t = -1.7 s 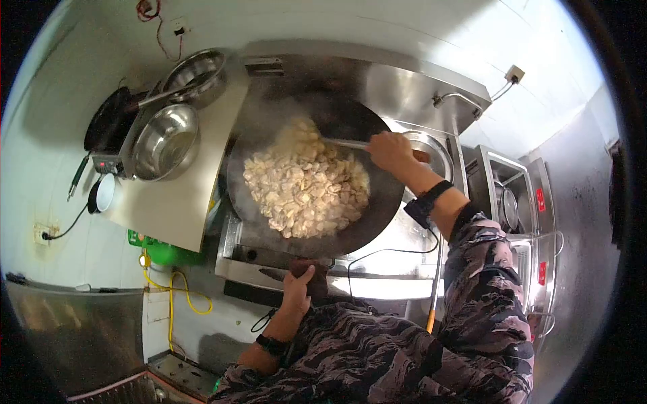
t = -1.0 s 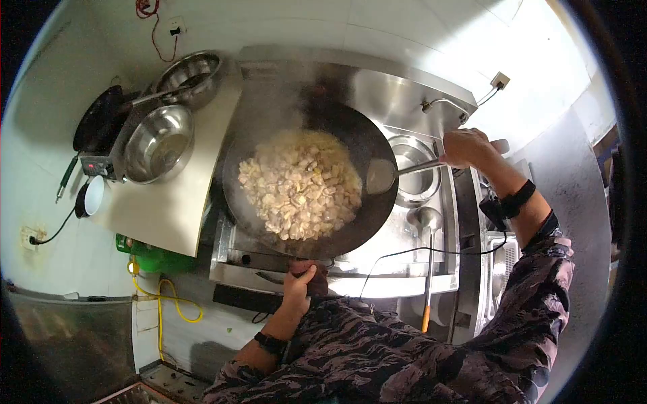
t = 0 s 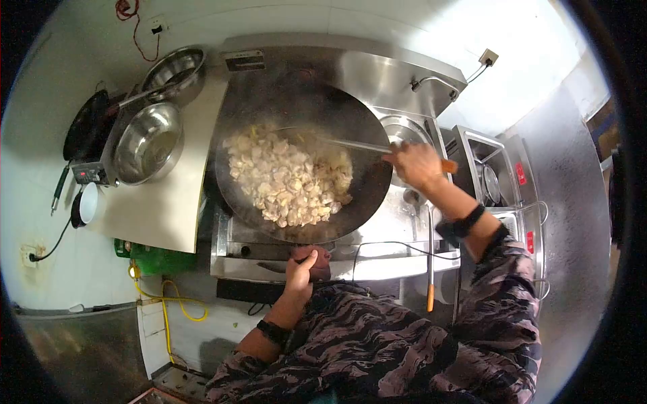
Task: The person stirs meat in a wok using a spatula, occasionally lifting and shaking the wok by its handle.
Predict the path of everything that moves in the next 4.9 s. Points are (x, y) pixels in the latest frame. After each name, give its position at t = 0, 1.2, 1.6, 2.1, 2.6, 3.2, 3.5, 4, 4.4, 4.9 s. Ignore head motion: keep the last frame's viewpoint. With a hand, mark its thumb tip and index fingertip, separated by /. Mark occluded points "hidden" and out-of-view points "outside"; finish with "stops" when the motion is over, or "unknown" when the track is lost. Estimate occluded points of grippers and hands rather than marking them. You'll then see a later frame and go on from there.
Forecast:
large black wok with meat: (303, 164) (305, 168) (297, 169) (291, 171) (310, 167) (319, 169) (316, 169) (308, 168) (317, 169) (316, 167)
metal spatula with wooden handle: (372, 147) (385, 157) (417, 184) (376, 215) (327, 215) (353, 219) (365, 238) (360, 265) (381, 247) (392, 241)
right hand: (392, 158)/(399, 155) (408, 170)/(413, 167) (432, 174)/(455, 172) (413, 232)/(407, 219) (333, 245)/(334, 226) (374, 247)/(367, 243) (388, 279)/(382, 278) (382, 317)/(377, 301) (403, 306)/(397, 287) (403, 292)/(393, 277)

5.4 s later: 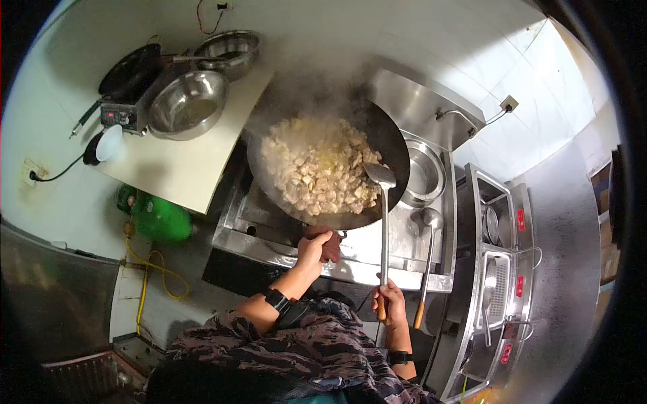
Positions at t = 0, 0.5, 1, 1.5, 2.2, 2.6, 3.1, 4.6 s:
right hand: (383, 286)/(378, 276) (386, 283)/(376, 280) (388, 282)/(375, 280) (385, 283)/(371, 282) (383, 281)/(369, 280) (382, 282)/(369, 280) (381, 282)/(369, 281) (382, 270)/(372, 263)

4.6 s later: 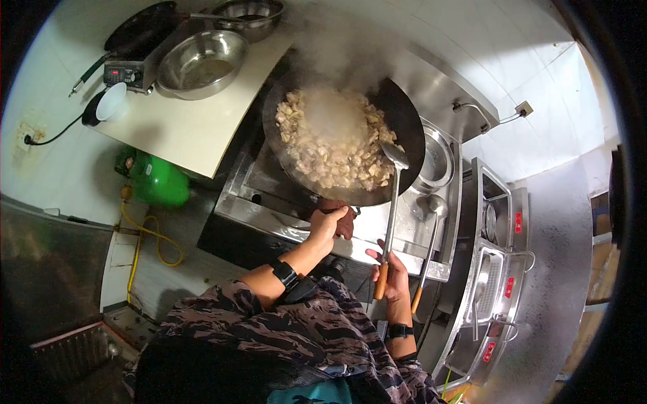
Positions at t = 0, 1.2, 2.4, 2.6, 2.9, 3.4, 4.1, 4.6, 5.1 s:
large black wok with meat: (343, 134) (333, 135) (339, 127) (341, 129) (348, 132) (362, 130) (361, 132) (358, 129) (346, 128)
metal spatula with wooden handle: (391, 219) (429, 167) (464, 159) (450, 158) (400, 141) (428, 141) (396, 116) (460, 143) (385, 189)
right hand: (393, 252)/(382, 244) (453, 169)/(467, 177) (491, 160)/(493, 161) (473, 159)/(479, 159) (414, 151)/(422, 157) (446, 157)/(451, 149) (415, 129)/(417, 131) (476, 148)/(480, 150) (402, 200)/(404, 202)

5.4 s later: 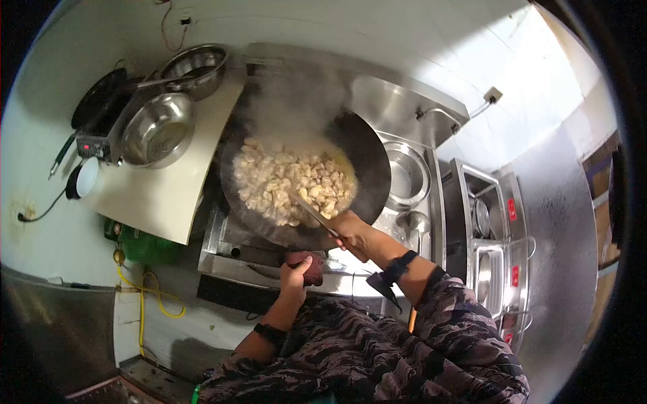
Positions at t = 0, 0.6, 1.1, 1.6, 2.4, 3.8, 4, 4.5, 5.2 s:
large black wok with meat: (305, 176) (317, 174) (309, 176) (295, 184) (308, 178) (298, 179) (298, 180) (303, 179) (310, 180)
metal spatula with wooden handle: (319, 218) (342, 213) (368, 253) (340, 238) (335, 227) (369, 186) (418, 153) (362, 141) (400, 122)
left hand: (311, 258)/(311, 255) (309, 256)/(310, 255) (310, 257)/(311, 256) (310, 258)/(306, 255) (311, 257)/(313, 259) (313, 255)/(312, 253) (311, 253)/(306, 249) (304, 254)/(298, 247) (303, 256)/(298, 254)
right hand: (324, 223)/(329, 232) (357, 229)/(347, 233) (405, 267)/(396, 274) (367, 233)/(372, 246) (354, 242)/(340, 251) (418, 213)/(418, 214) (445, 159)/(453, 158) (376, 142)/(385, 139) (419, 126)/(427, 120)

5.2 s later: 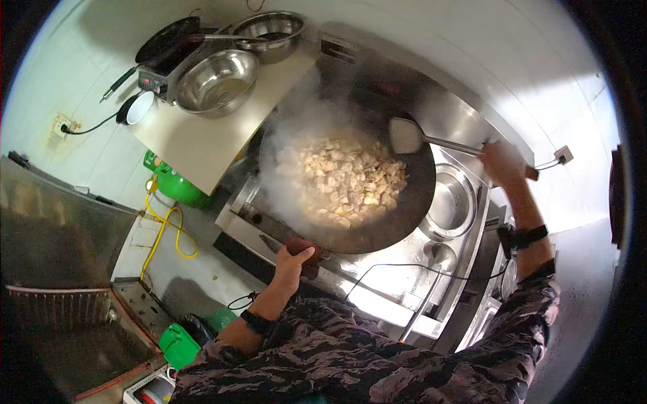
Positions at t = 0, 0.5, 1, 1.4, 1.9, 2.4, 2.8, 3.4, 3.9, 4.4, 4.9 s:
large black wok with meat: (347, 176) (339, 174) (346, 177) (340, 175) (332, 174) (339, 173) (338, 173) (334, 174) (344, 173) (338, 174) (332, 174)
metal spatula with wooden handle: (460, 147) (415, 177) (396, 181) (444, 185) (416, 195) (374, 172) (429, 187) (392, 210) (370, 186) (421, 210) (404, 232)
right hand: (479, 158)/(489, 156) (429, 183)/(439, 183) (408, 198)/(418, 190) (472, 207)/(481, 199) (431, 205)/(448, 202) (383, 187)/(393, 191) (455, 211)/(462, 198) (409, 219)/(422, 232) (378, 199)/(386, 207) (438, 239)/(449, 223) (429, 237)/(442, 249)

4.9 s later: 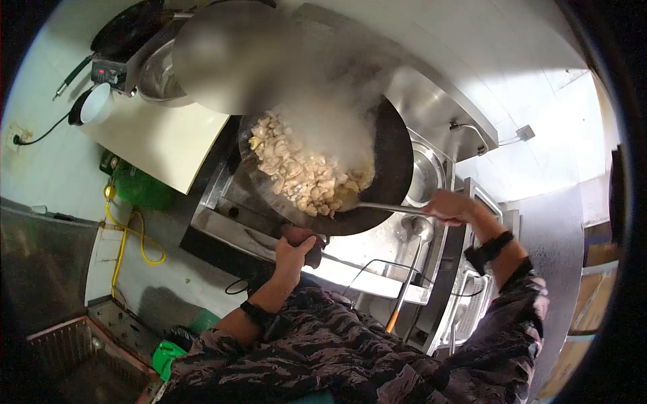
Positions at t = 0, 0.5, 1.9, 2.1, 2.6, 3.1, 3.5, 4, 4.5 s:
large black wok with meat: (326, 158) (328, 157) (337, 158) (339, 157) (339, 158) (319, 160) (311, 156) (310, 157) (321, 153)
metal spatula with wooden handle: (396, 208) (354, 168) (363, 168) (363, 160) (412, 190) (406, 237) (394, 258) (347, 237) (338, 187)
right hand: (421, 211)/(434, 220) (365, 177)/(368, 184) (374, 178)/(381, 183) (370, 175)/(377, 178) (434, 215)/(441, 204) (446, 260)/(448, 251) (439, 304)/(436, 285) (367, 277)/(369, 259) (349, 225)/(355, 207)

